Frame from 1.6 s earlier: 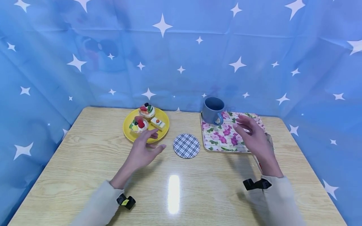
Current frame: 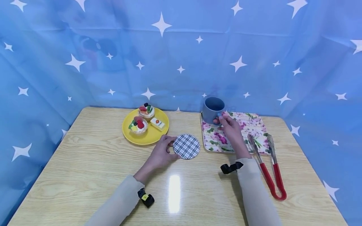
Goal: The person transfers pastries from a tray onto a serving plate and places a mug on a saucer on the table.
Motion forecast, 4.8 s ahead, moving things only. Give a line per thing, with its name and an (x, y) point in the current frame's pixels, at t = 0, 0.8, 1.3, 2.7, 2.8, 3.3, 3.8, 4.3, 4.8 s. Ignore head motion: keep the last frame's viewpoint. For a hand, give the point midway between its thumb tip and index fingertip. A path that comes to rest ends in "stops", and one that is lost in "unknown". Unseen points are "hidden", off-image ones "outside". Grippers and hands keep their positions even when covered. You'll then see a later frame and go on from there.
blue mug: (213, 110) (213, 111) (215, 112) (205, 113) (205, 115) (203, 121) (204, 126) (197, 132) (189, 137)
right hand: (223, 117) (222, 119) (224, 119) (218, 122) (218, 123) (218, 131) (219, 140) (214, 146) (207, 152)

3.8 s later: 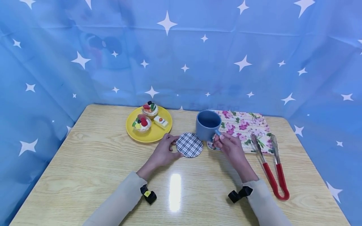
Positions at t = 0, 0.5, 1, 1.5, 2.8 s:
blue mug: (208, 125) (201, 130) (192, 136) stops
right hand: (222, 139) (217, 145) (210, 151) (211, 151) (223, 149)

